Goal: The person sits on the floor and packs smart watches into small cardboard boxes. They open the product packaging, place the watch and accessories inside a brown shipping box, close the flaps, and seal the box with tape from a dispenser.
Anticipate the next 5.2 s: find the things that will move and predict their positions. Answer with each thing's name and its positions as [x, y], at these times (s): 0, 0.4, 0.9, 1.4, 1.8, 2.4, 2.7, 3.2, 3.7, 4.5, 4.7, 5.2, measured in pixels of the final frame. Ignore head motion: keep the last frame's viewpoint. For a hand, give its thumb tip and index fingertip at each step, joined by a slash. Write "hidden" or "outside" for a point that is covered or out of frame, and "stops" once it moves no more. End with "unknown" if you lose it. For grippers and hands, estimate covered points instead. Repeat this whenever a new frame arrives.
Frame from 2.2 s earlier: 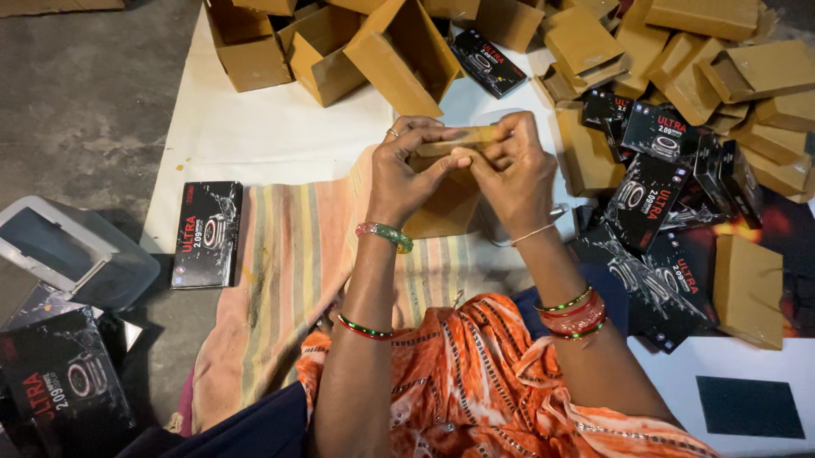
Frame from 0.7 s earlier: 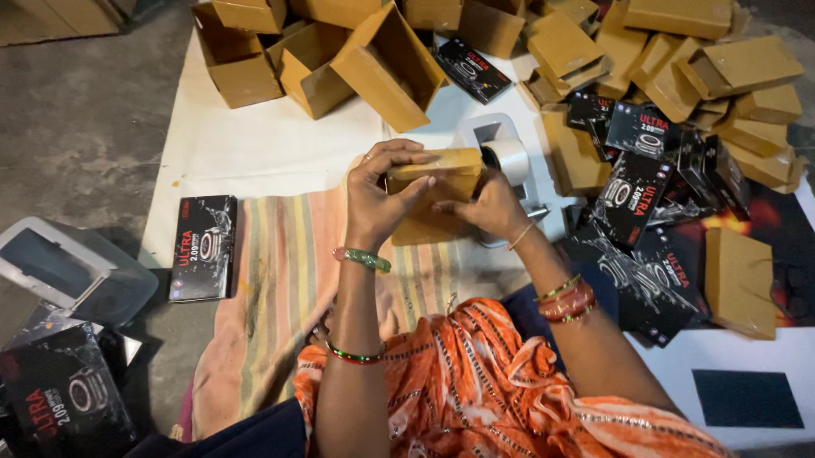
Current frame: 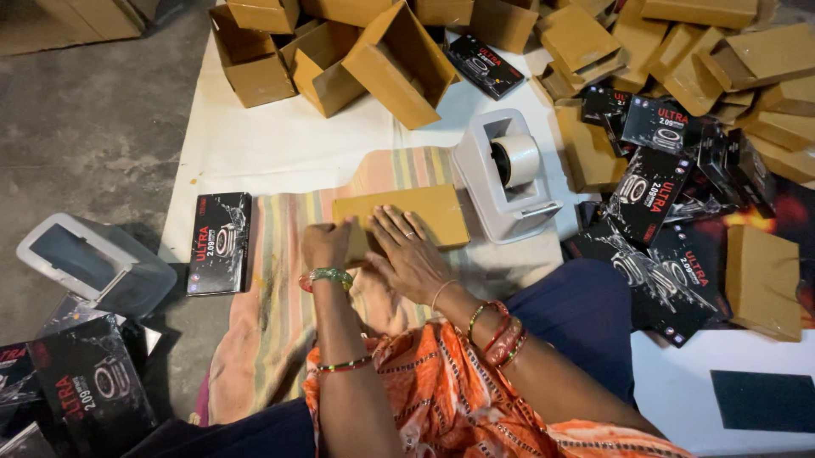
left hand: [351, 217]/[342, 238] [352, 223]/[343, 225] [352, 218]/[345, 209] [350, 210]/[347, 210] [347, 207]/[342, 213] [351, 193]/[348, 191] [342, 196]/[345, 181] [387, 217]/[355, 193] [391, 217]/[355, 194] [342, 214]/[345, 221] [351, 208]/[346, 215] [347, 205]/[342, 212]
right hand: [367, 258]/[372, 213] [396, 219]/[406, 181] [441, 213]/[463, 188] [397, 231]/[409, 191] [392, 220]/[410, 184] [436, 212]/[471, 174] [460, 220]/[465, 213] [400, 241]/[393, 205] [436, 230]/[479, 198] [436, 229]/[475, 196] [436, 230]/[473, 197] [412, 266]/[420, 214]

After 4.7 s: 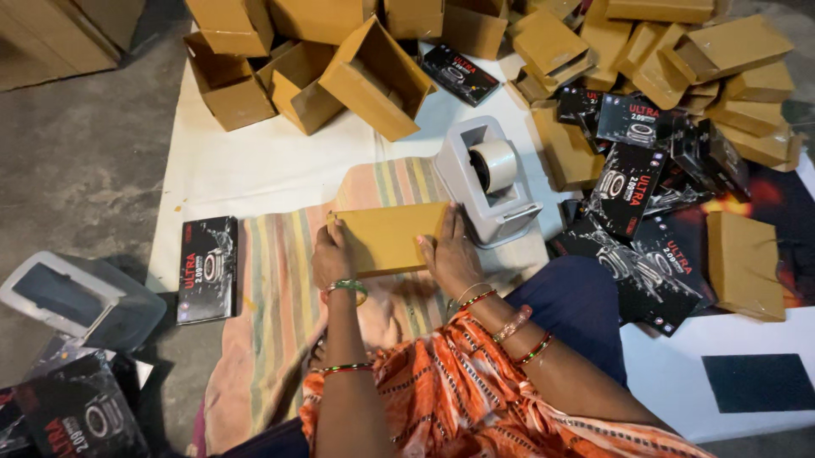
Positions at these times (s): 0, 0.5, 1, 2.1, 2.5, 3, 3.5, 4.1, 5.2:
taped brown cardboard box: [392, 238] [387, 235] [508, 131] [701, 250] stops
black ULTRA watch box: [627, 190] [627, 190] [627, 190] [613, 192] [638, 122] [379, 228] [392, 226] [391, 229] [416, 210]
left hand: [336, 219]/[332, 226] [331, 217]/[327, 224] [327, 185]/[348, 173] [370, 210]/[361, 202] [374, 210]/[366, 202] [342, 218]/[354, 217] [358, 232]/[361, 237] [372, 235]/[375, 227] [361, 231]/[360, 230]
right hand: [421, 237]/[456, 202] [399, 274]/[403, 222] [520, 168]/[502, 133] [603, 209]/[635, 204] [636, 147]/[638, 142] [402, 230]/[413, 207] [383, 277]/[411, 211] [402, 263]/[409, 221] [441, 223]/[428, 212]

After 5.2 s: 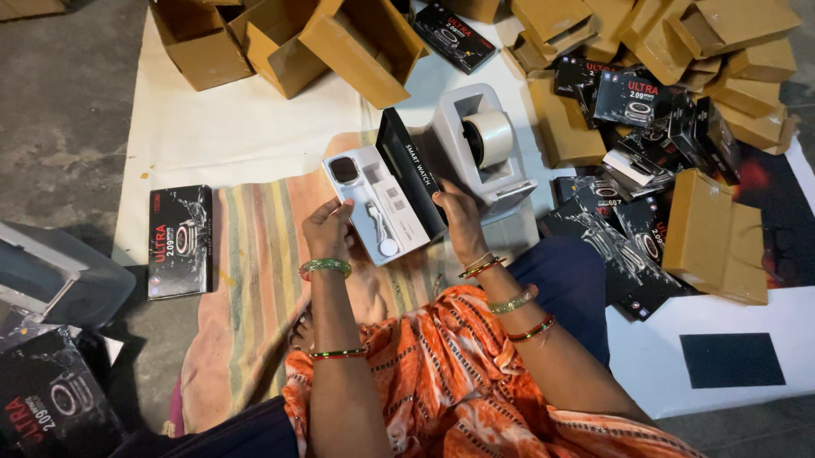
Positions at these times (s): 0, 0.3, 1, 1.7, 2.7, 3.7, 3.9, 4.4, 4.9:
black ULTRA watch box: [410, 178] [409, 172] [417, 200] hidden [409, 213] stops
white plastic tray: [376, 204] [371, 204] [370, 178] [411, 176] [458, 152] [439, 156] [396, 182] [380, 188] [383, 189]
smart watch body: [343, 169] [338, 170] [325, 142] [375, 146] [398, 139] stops
white charging cable: [381, 229] [377, 229] [376, 208] [399, 209] [431, 230] [431, 230] [435, 225] [443, 214] [439, 206]
black perforated watch strap: hidden hidden hidden hidden [402, 205] [313, 207] [326, 218] [327, 198] [333, 198]
black watch strap with buckle: hidden hidden hidden hidden [400, 198] [289, 194] [308, 196] [324, 193] [330, 194]
white folded paper leaflet: [397, 206] [393, 206] [397, 179] [424, 181] [403, 190] [304, 193] [331, 211] [350, 229] [353, 232]
left hand: [351, 200]/[350, 199] [344, 199]/[343, 199] [335, 181]/[334, 173] [367, 163]/[365, 146] [396, 172]/[402, 158] [288, 174]/[293, 159] [323, 176]/[333, 184] [353, 196]/[346, 202] [362, 201]/[355, 207]
right hand: [437, 193]/[424, 181] [429, 220]/[427, 168] [443, 194]/[425, 186] [424, 228]/[447, 173] [487, 194]/[495, 151] [476, 205]/[485, 174] [427, 217]/[437, 188] [446, 226]/[457, 201] [449, 211]/[458, 210]

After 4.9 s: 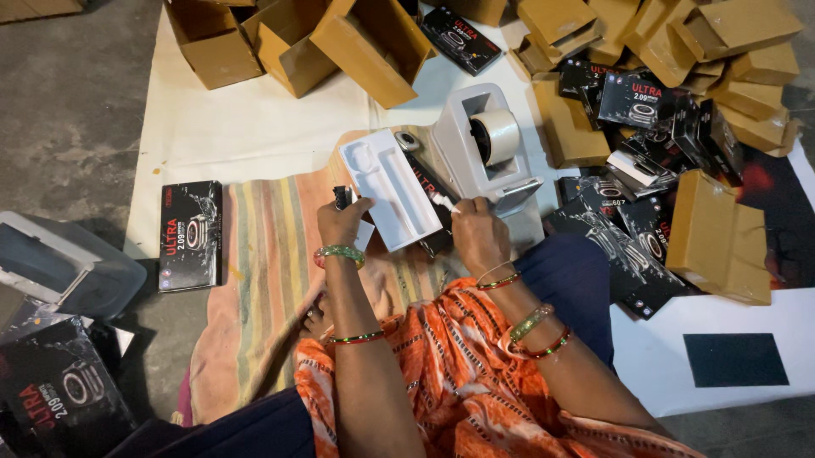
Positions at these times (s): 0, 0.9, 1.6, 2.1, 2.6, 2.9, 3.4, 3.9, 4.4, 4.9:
white plastic tray: [391, 190] [392, 193] [389, 198] [403, 211] [403, 211] [403, 211] [404, 217] [405, 216] stops
smart watch body: [406, 141] [406, 141] [416, 142] [387, 158] [378, 172] [378, 170] [381, 155] [392, 165] [385, 174] [381, 176]
white charging cable: [447, 204] [387, 237] stops
black perforated watch strap: [343, 198] [346, 200] [340, 201] [352, 205] [348, 205] [348, 205] [350, 205] [351, 202] [353, 203] [335, 215]
black watch strap with buckle: [340, 195] [344, 196] [338, 198] [351, 201] [347, 202] [347, 201] [348, 201] [349, 199] [351, 199] [318, 198]
white folded paper leaflet: [362, 232] [364, 234] [360, 238] [367, 244] [366, 244] [366, 242] [367, 242] [370, 240] [371, 240] [334, 214]
left hand: [370, 201]/[363, 207] [371, 201]/[363, 214] [365, 202]/[355, 218] [377, 209]/[368, 219] [377, 207]/[367, 219] [376, 207]/[365, 221] [377, 207]/[367, 220] [375, 204]/[367, 219] [379, 202]/[368, 217] [312, 176]/[332, 179]
right hand: [456, 211]/[464, 211] [396, 193]/[404, 195] [418, 141]/[415, 129] [385, 160]/[374, 145] [375, 165]/[368, 156] [378, 170]/[376, 156] [373, 163]/[377, 142] [394, 159]/[399, 157] [390, 170]/[388, 157] [379, 172]/[377, 165]

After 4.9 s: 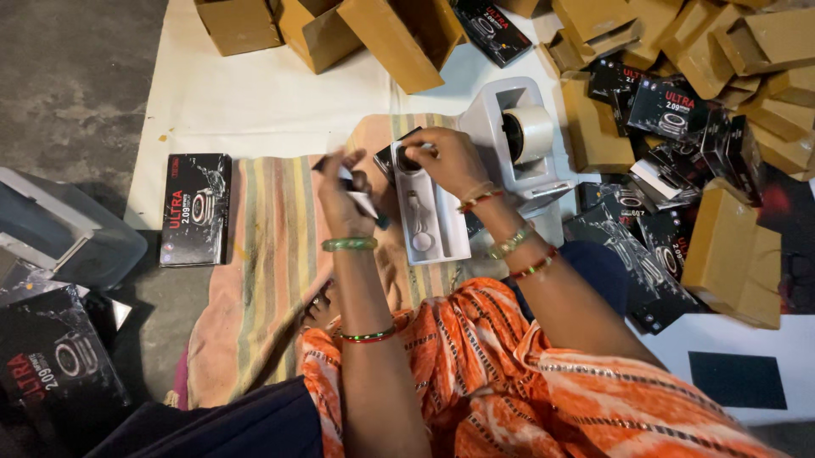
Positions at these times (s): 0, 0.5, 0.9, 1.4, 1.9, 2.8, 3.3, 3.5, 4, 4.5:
black perforated watch strap: [357, 195] [405, 188] [435, 182] [464, 190] [451, 203] [456, 214] stops
black watch strap with buckle: [341, 176] [382, 179] [386, 176] [376, 179] [405, 169] [438, 170] [453, 186] stops
white folded paper leaflet: [357, 193] [379, 185] [383, 172] [373, 171] [403, 173] [422, 177] [365, 169] [370, 169] [387, 171] [438, 188]
left hand: [338, 151]/[357, 156] [351, 157]/[382, 146] [362, 156]/[385, 146] [352, 159]/[376, 146] [376, 149]/[404, 130] [422, 188]/[433, 148] [351, 157]/[362, 158] [361, 154]/[368, 168] [382, 157]/[378, 165] [439, 176]/[421, 182]
right hand: [409, 153]/[406, 146] [429, 198]/[427, 189] [477, 200]/[471, 192] [478, 217]/[480, 213] [453, 210]/[455, 205] [445, 183]/[452, 164] [452, 201]/[460, 189] [452, 205]/[459, 192] [454, 212]/[458, 199] [473, 204]/[479, 195]

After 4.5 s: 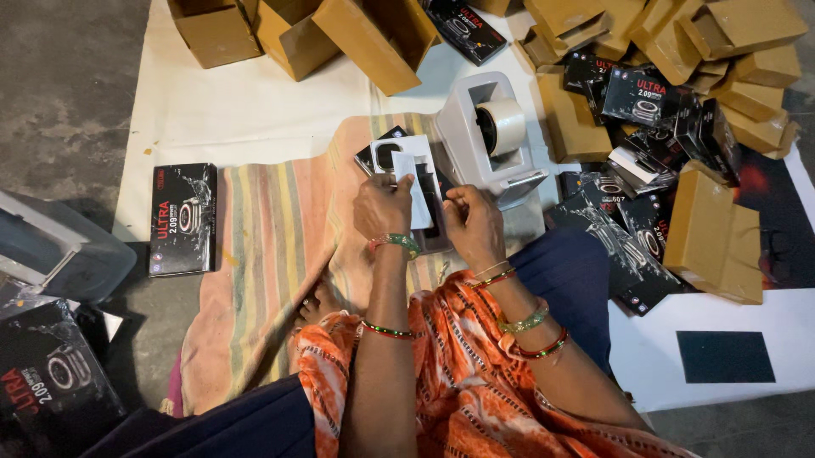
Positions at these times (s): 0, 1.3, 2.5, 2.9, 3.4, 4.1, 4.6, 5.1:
black ULTRA watch box: [369, 156] [424, 170] [385, 177] [389, 176] [401, 175] [414, 176] stops
white plastic tray: [413, 195] [346, 184] hidden hidden hidden hidden hidden hidden
smart watch body: [387, 154] [309, 146] hidden hidden hidden hidden hidden hidden
black perforated watch strap: [430, 216] [370, 194] hidden hidden hidden hidden hidden hidden
black watch strap with buckle: [428, 187] [358, 168] hidden hidden hidden hidden hidden hidden
white folded paper leaflet: [411, 190] [343, 178] hidden hidden hidden hidden hidden hidden
open-ended brown cardboard box: [572, 117] [572, 117] [572, 117] [572, 117] [572, 117] [572, 117] [564, 116] [576, 98]
left hand: [412, 177]/[395, 185] [311, 181]/[325, 200] [355, 169]/[341, 172] [363, 172]/[347, 175] [374, 177]/[360, 172] [403, 183]/[368, 167] [393, 169]/[364, 160] [370, 164]/[348, 157]
right hand: [446, 203]/[451, 194] [412, 212]/[438, 156] [375, 233]/[398, 172] [387, 229]/[402, 172] [392, 220]/[411, 172] [512, 141]/[513, 132] [558, 156]/[590, 134] [602, 132]/[611, 128]

